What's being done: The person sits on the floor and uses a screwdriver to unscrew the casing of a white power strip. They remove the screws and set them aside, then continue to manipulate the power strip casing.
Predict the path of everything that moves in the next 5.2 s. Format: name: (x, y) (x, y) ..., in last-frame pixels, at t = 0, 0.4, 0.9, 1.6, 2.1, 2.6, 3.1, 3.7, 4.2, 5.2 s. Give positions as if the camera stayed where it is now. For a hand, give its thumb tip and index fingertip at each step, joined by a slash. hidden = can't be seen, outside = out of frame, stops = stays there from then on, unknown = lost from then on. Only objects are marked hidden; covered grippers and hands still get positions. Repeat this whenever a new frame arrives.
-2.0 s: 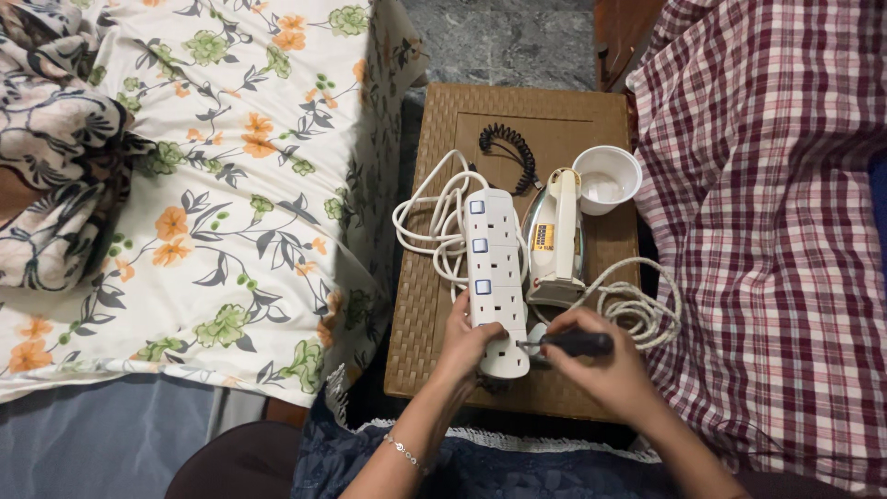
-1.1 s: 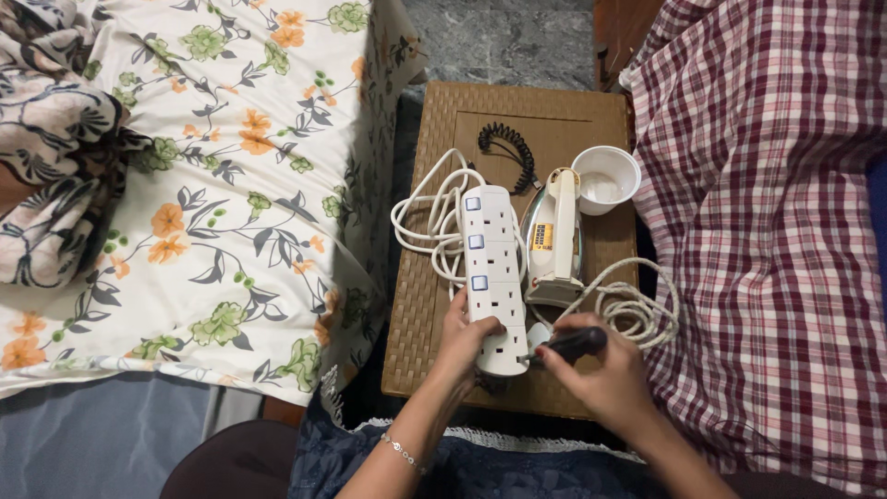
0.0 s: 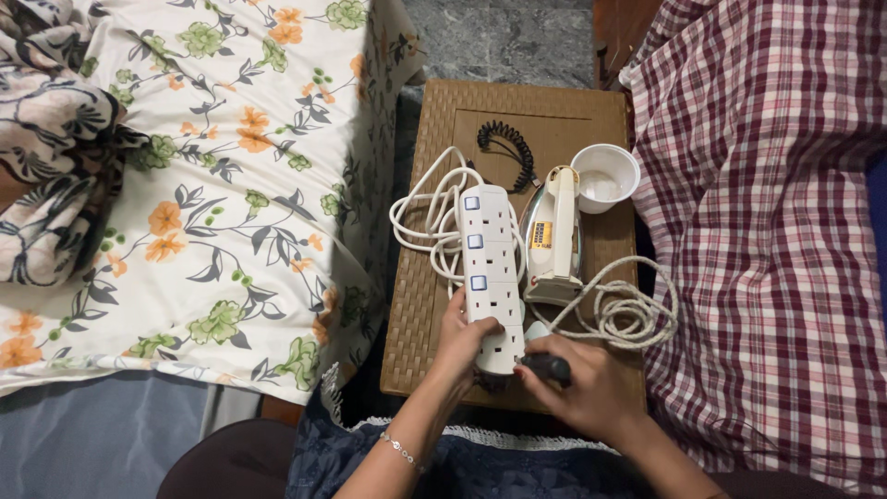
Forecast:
black-handled screwdriver: (543, 365) (563, 347) (589, 323) (569, 332) (570, 336) (571, 331) (564, 327) (573, 322) (558, 342) (570, 323)
right hand: (524, 368)/(528, 349) (532, 356)/(550, 354) (562, 332)/(564, 327) (548, 337)/(553, 328) (547, 338)/(550, 332) (547, 337)/(550, 330) (548, 343)/(549, 324) (549, 335)/(556, 321) (540, 349)/(540, 333) (552, 337)/(553, 321)

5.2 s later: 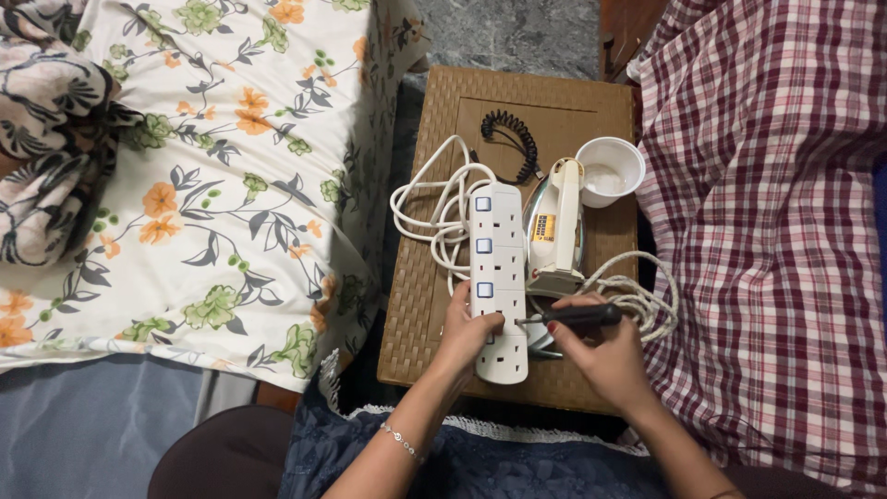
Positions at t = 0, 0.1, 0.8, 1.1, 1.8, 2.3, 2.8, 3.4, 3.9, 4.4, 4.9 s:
black-handled screwdriver: (571, 316) (578, 311) (588, 301) (587, 303) (584, 299) (573, 311) (574, 309) (584, 303) (573, 309) (559, 319) (554, 333)
left hand: (501, 318)/(488, 283) (501, 317)/(487, 282) (503, 316)/(491, 282) (504, 317)/(490, 281) (505, 321)/(489, 282) (505, 322)/(490, 285) (506, 321)/(492, 286) (507, 320)/(494, 285) (506, 319)/(501, 284) (492, 314)/(495, 295) (492, 288)/(495, 284)
right hand: (553, 329)/(555, 314) (561, 321)/(563, 307) (581, 307)/(580, 295) (574, 310)/(576, 294) (563, 308)/(564, 293) (551, 320)/(554, 307) (549, 318)/(554, 306) (570, 314)/(580, 295) (558, 322)/(576, 291) (542, 333)/(550, 313) (530, 344)/(535, 323)

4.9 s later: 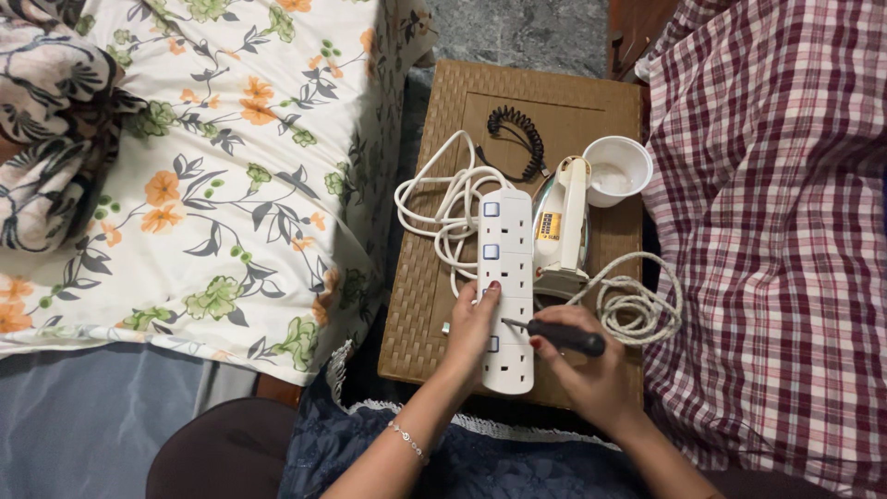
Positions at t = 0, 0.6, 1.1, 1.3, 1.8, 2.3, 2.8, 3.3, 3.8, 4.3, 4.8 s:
black-handled screwdriver: (557, 334) (556, 334) (562, 324) (545, 348) (549, 352) (597, 308) (568, 329) (565, 319) (554, 340) (563, 323) (586, 316)
right hand: (533, 345)/(538, 324) (537, 346)/(543, 325) (542, 335)/(545, 315) (525, 353)/(533, 330) (524, 354)/(531, 332) (582, 308)/(583, 307) (546, 337)/(562, 306) (546, 332)/(554, 308) (537, 348)/(543, 328) (541, 336)/(548, 315) (566, 324)/(570, 308)

